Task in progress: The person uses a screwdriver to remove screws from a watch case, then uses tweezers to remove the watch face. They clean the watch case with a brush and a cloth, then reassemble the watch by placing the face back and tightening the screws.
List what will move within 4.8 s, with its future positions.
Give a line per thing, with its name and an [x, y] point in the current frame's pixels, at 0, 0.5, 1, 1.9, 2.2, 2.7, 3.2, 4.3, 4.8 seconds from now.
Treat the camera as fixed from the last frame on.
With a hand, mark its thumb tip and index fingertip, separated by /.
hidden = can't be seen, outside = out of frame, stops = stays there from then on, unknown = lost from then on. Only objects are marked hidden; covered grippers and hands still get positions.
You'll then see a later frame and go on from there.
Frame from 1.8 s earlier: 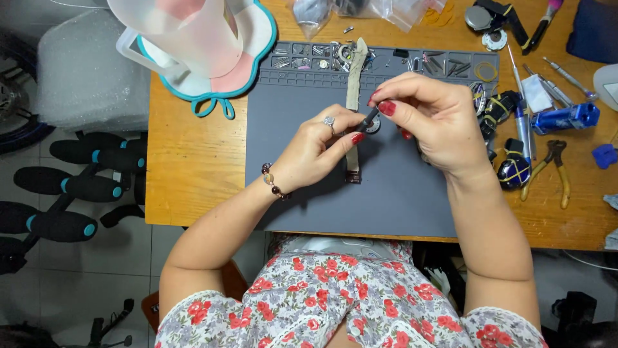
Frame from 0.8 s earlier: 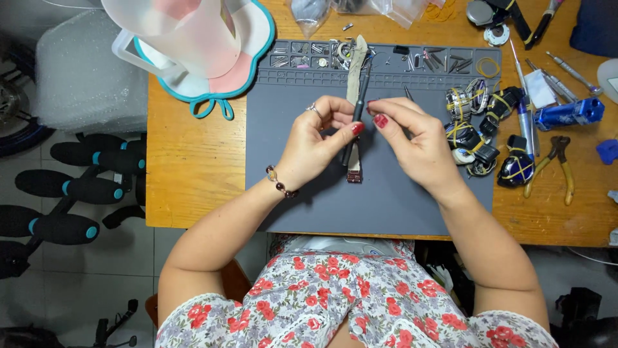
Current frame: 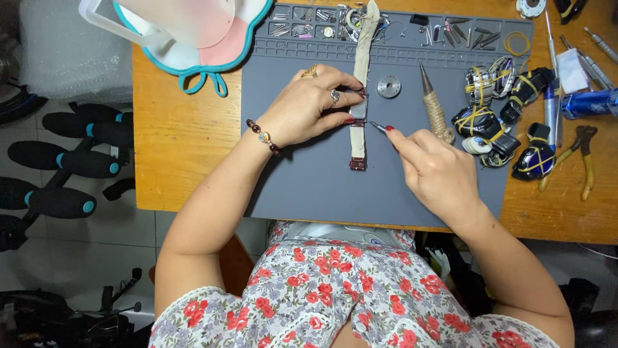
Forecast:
slim black metal-tipped tool: [385, 132] [383, 129] [381, 126] [393, 133] [393, 123] [385, 122] [386, 120] stops
left hand: [348, 116]/[360, 101] [347, 122]/[361, 97] [349, 121]/[361, 95] [340, 119]/[364, 103] [355, 133]/[364, 97] [355, 128]/[359, 100] [352, 124]/[354, 110] stops
right hand: [406, 145]/[391, 136] [402, 143]/[388, 133] [401, 139]/[385, 128] [409, 147]/[396, 133] [408, 134]/[394, 120] [402, 135]/[387, 122] [404, 134]/[390, 121] [407, 136]/[389, 120] [407, 130]/[388, 117]

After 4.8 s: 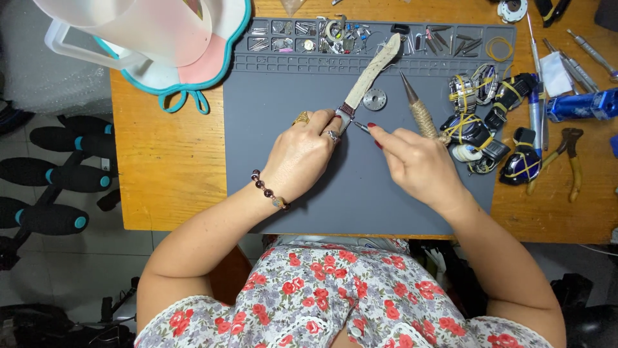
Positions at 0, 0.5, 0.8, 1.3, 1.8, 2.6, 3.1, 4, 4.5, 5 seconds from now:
purple rectangular watch with cream strap: [343, 119] [344, 121] [344, 122] [344, 121] [346, 120] [345, 120] [345, 122] [339, 127] [334, 129] [331, 129]
slim black metal-tipped tool: [367, 130] [364, 139] [363, 138] [362, 138] [360, 138] [359, 140] [364, 139] [380, 154] [361, 140] [381, 146]
rectangular silver case back: [343, 120] [344, 122] [344, 122] [344, 122] [346, 120] [345, 120] [345, 122] [339, 127] [334, 129] [331, 129]
right hand: [390, 143]/[370, 131] [383, 155]/[369, 142] [383, 151]/[366, 140] [385, 151]/[366, 139] [382, 157]/[365, 141] [376, 161]/[362, 144] [377, 155]/[364, 141] [404, 173]/[387, 155] [380, 151]/[364, 141] [382, 156]/[361, 141]

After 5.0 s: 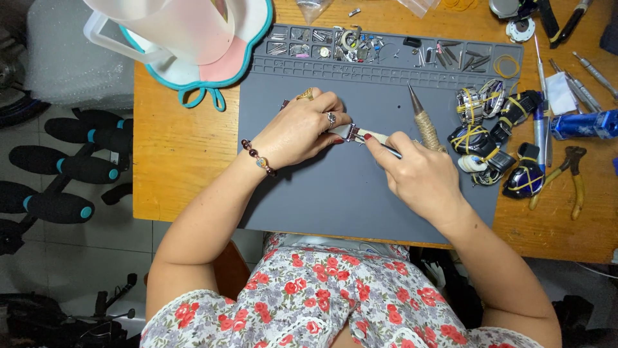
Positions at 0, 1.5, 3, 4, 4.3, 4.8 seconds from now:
purple rectangular watch with cream strap: [341, 130] [340, 137] [340, 131] [342, 139] stops
slim black metal-tipped tool: [388, 149] [442, 116] [365, 143] hidden hidden hidden
left hand: [339, 138]/[345, 125] [327, 143]/[351, 137] [336, 144]/[333, 124] stops
right hand: [388, 159]/[369, 144] [439, 135]/[444, 107] [385, 151]/[372, 142] [351, 158]/[350, 142] [345, 154]/[342, 138] [347, 153]/[343, 132]

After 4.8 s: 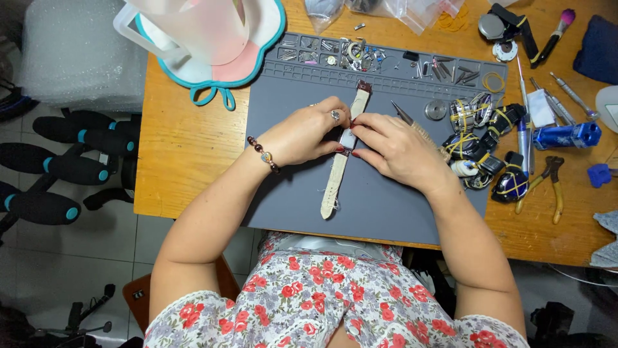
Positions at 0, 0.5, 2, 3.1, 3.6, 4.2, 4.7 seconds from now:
purple rectangular watch with cream strap: [348, 139] [365, 136] [354, 137] [359, 140] [377, 131] [387, 129] [378, 127]
rectangular silver case back: [348, 139] [359, 138] [353, 131] [384, 139] stops
left hand: [341, 148]/[343, 128] [353, 146]/[361, 127] [338, 124]/[350, 124] [337, 170]/[368, 121] [369, 167]/[376, 108] [378, 143]/[381, 102] [367, 126]/[367, 95]
right hand: [355, 152]/[352, 132] [373, 144]/[366, 134] [368, 131]/[358, 128] outside outside outside [540, 152]/[542, 149]

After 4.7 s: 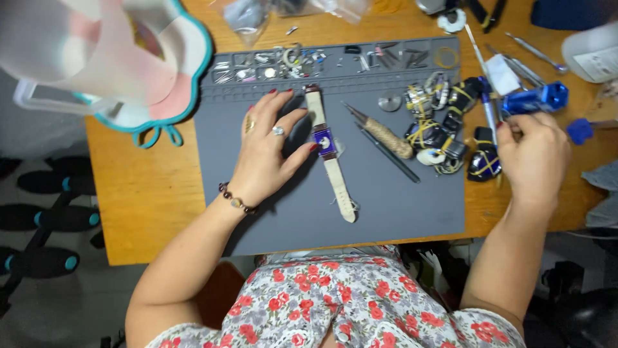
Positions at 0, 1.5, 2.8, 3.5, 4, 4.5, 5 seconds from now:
purple rectangular watch with cream strap: [324, 142] [303, 158] [303, 132] [302, 132] [304, 130] [261, 102] [293, 120]
silver tweezers: hidden [363, 130] [349, 168] [343, 170] [353, 164] [351, 138] [360, 138]
small watch movement: [324, 143] hidden [306, 143] [309, 141] [315, 139] [325, 127] [332, 132]
purple rectangular watch face: [323, 138] hidden [306, 128] [305, 128] [307, 128] [264, 101] [297, 119]
left hand: [313, 143]/[304, 113] [295, 166]/[302, 155] [306, 148]/[305, 128] [305, 149]/[307, 120] [306, 151]/[311, 116] [269, 127]/[266, 86] [295, 141]/[298, 106]
right hand: [505, 127]/[508, 123] [348, 129]/[336, 121] [326, 161]/[326, 156] [322, 159]/[321, 157] [330, 154]/[327, 153] [333, 133]/[330, 130] [348, 135]/[341, 130]

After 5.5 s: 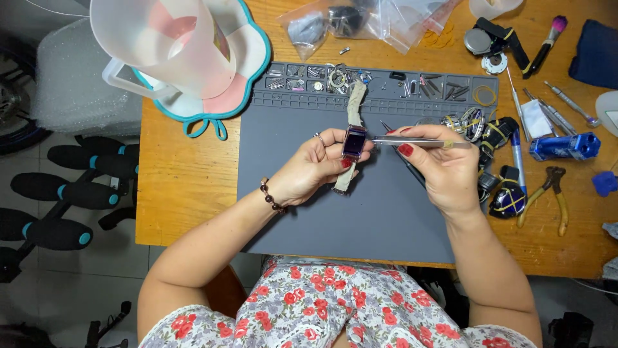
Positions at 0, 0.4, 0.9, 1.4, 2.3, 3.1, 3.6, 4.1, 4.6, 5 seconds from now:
purple rectangular watch with cream strap: [353, 144] [358, 153] [323, 115] [328, 118] [319, 104] [357, 143] [360, 146] [396, 99] [391, 97] [389, 100]
silver tweezers: [421, 142] [414, 144] [412, 140] [401, 140] [369, 184] stops
purple rectangular watch face: [353, 144] [359, 153] [366, 147] [363, 142] [368, 139] hidden hidden hidden hidden hidden
pink-bristled brush with black handle: [546, 46] [546, 46] [546, 46] [546, 46] [546, 46] [408, 150] [406, 156] [446, 138] [432, 131] [467, 123]
left hand: [351, 161]/[359, 137] [354, 170]/[363, 149] [326, 135]/[329, 106] [329, 140]/[335, 110] [322, 128]/[323, 97] [354, 163]/[361, 127] [357, 167]/[364, 127] [395, 127]/[396, 77] [387, 121]/[390, 85] [388, 124]/[390, 88]
right hand: [398, 145]/[406, 133] [392, 146]/[395, 137] [391, 139]/[393, 132] [386, 139]/[395, 160] [453, 110]/[449, 105] [413, 149]/[414, 140] [417, 155]/[416, 149] [450, 172]/[453, 160] [431, 153]/[430, 141] [461, 144]/[467, 125]

